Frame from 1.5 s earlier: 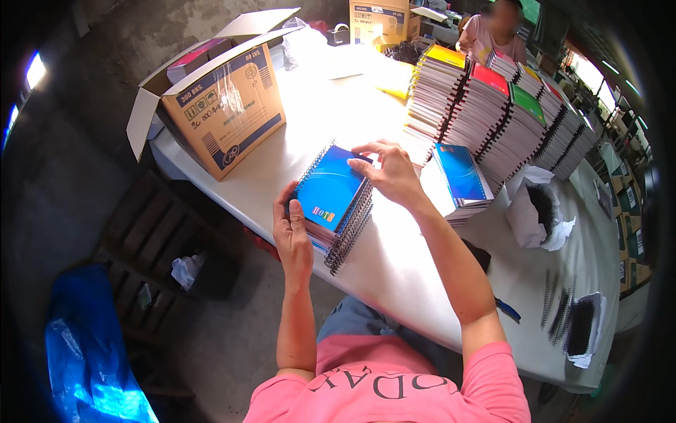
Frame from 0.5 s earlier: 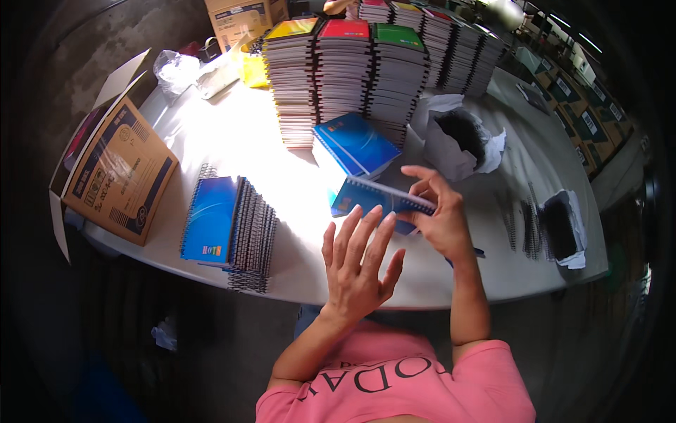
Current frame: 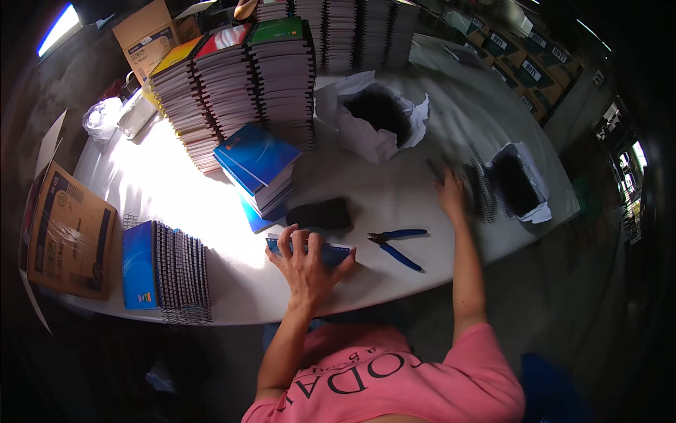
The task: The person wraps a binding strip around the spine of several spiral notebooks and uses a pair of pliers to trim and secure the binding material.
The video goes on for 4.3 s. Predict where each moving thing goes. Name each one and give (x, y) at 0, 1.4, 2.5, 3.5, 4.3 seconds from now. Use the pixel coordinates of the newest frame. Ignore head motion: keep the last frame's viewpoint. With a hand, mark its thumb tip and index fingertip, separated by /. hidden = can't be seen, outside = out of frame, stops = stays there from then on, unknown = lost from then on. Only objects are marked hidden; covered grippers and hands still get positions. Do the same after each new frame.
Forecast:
blue notebook: (317, 253) (300, 261) (300, 261) (314, 259) (297, 246)
black rubber pad: (319, 215) (319, 215) (328, 232) (309, 245) (314, 230)
blue-handled pliers: (395, 243) (395, 243) (395, 243) (395, 243) (375, 254)
black spiral binding coil: (436, 172) (359, 254) (359, 258) (350, 255) (312, 234)
left hand: (352, 253)/(321, 237) (337, 265)/(304, 240) (331, 269)/(293, 257) (325, 264)/(268, 245) (296, 253)/(248, 236)
right hand: (436, 182)/(442, 160) (352, 264)/(338, 250) (336, 233)/(327, 232) (304, 243)/(293, 237) (370, 271)/(371, 239)

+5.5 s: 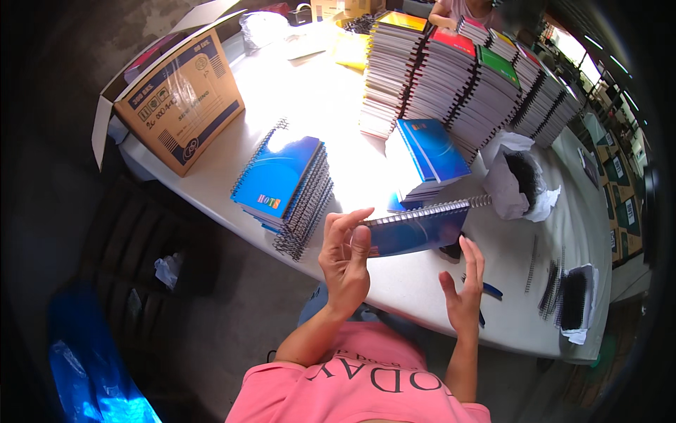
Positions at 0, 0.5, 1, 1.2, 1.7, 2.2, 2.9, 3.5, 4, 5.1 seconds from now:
blue notebook: (412, 231) (317, 124) (281, 168) stops
blue notebook: (435, 149) (435, 149) (435, 149) (435, 149) (440, 170) (420, 253) (411, 251) (410, 251) (412, 255) (425, 256)
black rubber pad: (452, 250) (452, 250) (452, 250) (452, 250) (452, 250) (452, 250) (452, 250) (452, 250) (469, 268) (457, 259)
black spiral binding coil: (425, 211) (293, 129) (305, 178) stops
black spiral binding coil: (531, 264) (531, 264) (531, 264) (531, 264) (531, 264) (537, 251) (464, 268) (461, 285) (456, 275) (458, 280)
left hand: (371, 232)/(367, 216) (234, 191)/(227, 180) (239, 192)/(237, 170) (247, 186)/(250, 173) (320, 281)/(276, 248) (447, 273)/(431, 244) (434, 272)/(422, 250) (431, 271)/(420, 240) (430, 274)/(413, 245) (431, 270)/(408, 223)
right hand: (441, 270)/(462, 241) (355, 85)/(351, 66) (296, 124)/(277, 81) (449, 125)/(463, 97) (454, 191)/(470, 179) (530, 256)/(544, 247) (456, 267)/(455, 257) (450, 273)/(446, 255) (460, 263)/(456, 252) (445, 253)/(441, 245)

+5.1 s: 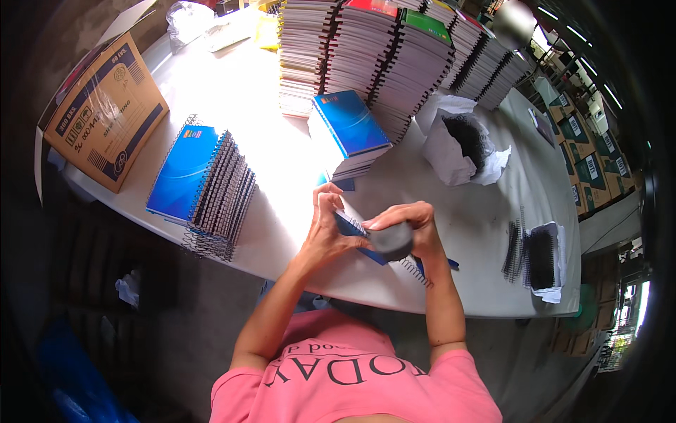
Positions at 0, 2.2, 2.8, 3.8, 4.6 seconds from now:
blue notebook: (361, 237) (358, 215) (193, 162) (183, 169) (183, 169)
blue notebook: (352, 123) (352, 123) (352, 123) (361, 120) (361, 235)
black rubber pad: (391, 239) (406, 208) stops
black spiral binding coil: (401, 259) (370, 194) (157, 142) (161, 160) (161, 160)
left hand: (373, 250)/(338, 205) (325, 209)/(271, 174) (146, 213)/(117, 200) (303, 241)/(279, 216) (391, 250)/(377, 225)
right hand: (382, 232)/(374, 224) (430, 266)/(444, 251) (237, 138)/(244, 105) (378, 129)/(401, 104) (506, 245)/(521, 236)

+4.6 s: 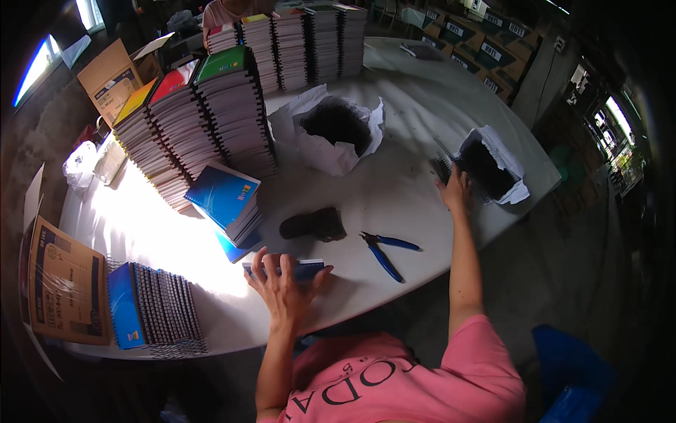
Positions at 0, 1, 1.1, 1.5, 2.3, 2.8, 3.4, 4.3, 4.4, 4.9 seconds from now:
blue notebook: (290, 272) (275, 287) (279, 284) (279, 280) (284, 281) (290, 282) (289, 285) (290, 281) (297, 279) (298, 277)
black rubber pad: (314, 224) (314, 224) (314, 224) (314, 224) (314, 224) (300, 232) (319, 282) (282, 277) (279, 255) (277, 254)
black spiral binding coil: (441, 171) (336, 253) (328, 257) (327, 270) (336, 265) (343, 262) (362, 273) (328, 275) (317, 272) (303, 269)
left hand: (321, 269)/(292, 259) (311, 278)/(283, 278) (311, 277)/(283, 277) (311, 276)/(283, 271) (309, 278)/(281, 270) (307, 280)/(281, 271) (312, 285)/(280, 282) (306, 281)/(249, 271) (306, 283)/(249, 274) (294, 277)/(252, 275)
right hand: (441, 181)/(450, 163) (337, 255)/(325, 241) (319, 264)/(311, 256) (313, 269)/(307, 267) (320, 272)/(315, 262) (318, 240)/(303, 225) (319, 268)/(310, 270) (297, 263)/(284, 262) (297, 247)/(285, 243) (301, 240)/(289, 230)

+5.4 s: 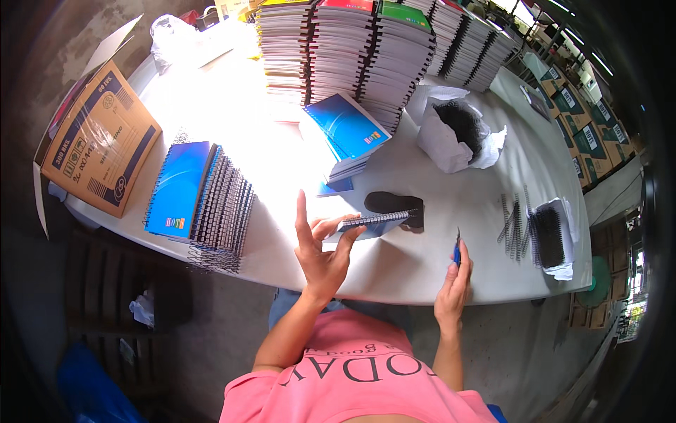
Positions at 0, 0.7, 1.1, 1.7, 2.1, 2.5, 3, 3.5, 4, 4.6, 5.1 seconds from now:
blue notebook: (370, 225) (354, 216) (345, 211) (199, 125) (189, 186) (177, 186) stops
blue notebook: (346, 127) (346, 127) (346, 127) (346, 127) (346, 127) (346, 127) (359, 156) (325, 241) (332, 242) (336, 238) (338, 235)
blue-handled pliers: (457, 252) (367, 285) (450, 258) (458, 262) stops
black spiral binding coil: (378, 219) (365, 206) (346, 191) (168, 138) (183, 162) (201, 189) stops
black spiral binding coil: hidden hidden hidden hidden hidden hidden hidden (503, 208) (516, 208) (392, 241) (392, 242)
left hand: (357, 226)/(297, 190) (342, 234)/(288, 213) (304, 220)/(271, 198) (144, 230)/(128, 216) (138, 233)/(138, 206) (166, 216)/(155, 196) (263, 278)/(180, 250) (338, 246)/(336, 238) (366, 244)/(338, 235) (370, 247)/(345, 233) (373, 246)/(345, 230)
right hand: (440, 264)/(453, 241) (375, 272)/(352, 255) (428, 258)/(446, 238) (217, 84)/(217, 54) (149, 187)/(111, 195) (362, 100)/(373, 71) (376, 183)/(393, 164) (499, 217)/(512, 209) (516, 198)/(520, 176) (381, 244)/(375, 238) (381, 242)/(374, 237)

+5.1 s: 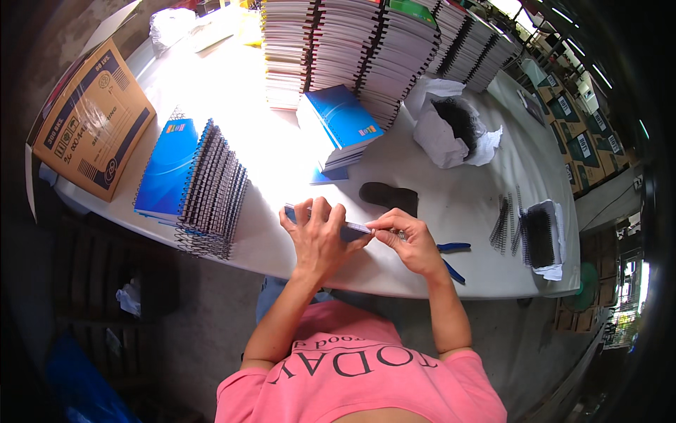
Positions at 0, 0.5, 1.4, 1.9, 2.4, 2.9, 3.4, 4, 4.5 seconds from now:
blue notebook: (332, 224) (338, 228) (338, 236) (343, 227) (345, 229) (352, 231) (352, 214) (358, 206) (337, 209)
black rubber pad: (389, 197) (389, 197) (379, 217) (389, 210) (355, 222) (341, 204) (379, 198) stops
blue-handled pliers: (451, 257) (451, 257) (451, 257) (451, 257) (451, 257) (451, 257) (447, 259) (378, 252) (424, 245)
black spiral binding coil: (387, 233) (382, 235) (387, 250) (389, 239) (384, 242) (364, 231) (358, 205) (362, 206) (347, 192)
left hand: (367, 237)/(338, 219) (361, 239)/(342, 222) (365, 246)/(334, 231) (358, 240)/(333, 218) (358, 238)/(313, 198) (360, 240)/(312, 201) (335, 216)/(297, 182) (344, 227)/(306, 196) (306, 206)/(259, 181)
right hand: (376, 233)/(369, 227) (381, 242)/(379, 228) (390, 214)/(378, 208) (380, 217)/(374, 206) (362, 216)/(348, 211) (353, 211)/(344, 203) (442, 270)/(456, 244) (364, 268)/(365, 237) (412, 254)/(431, 234)

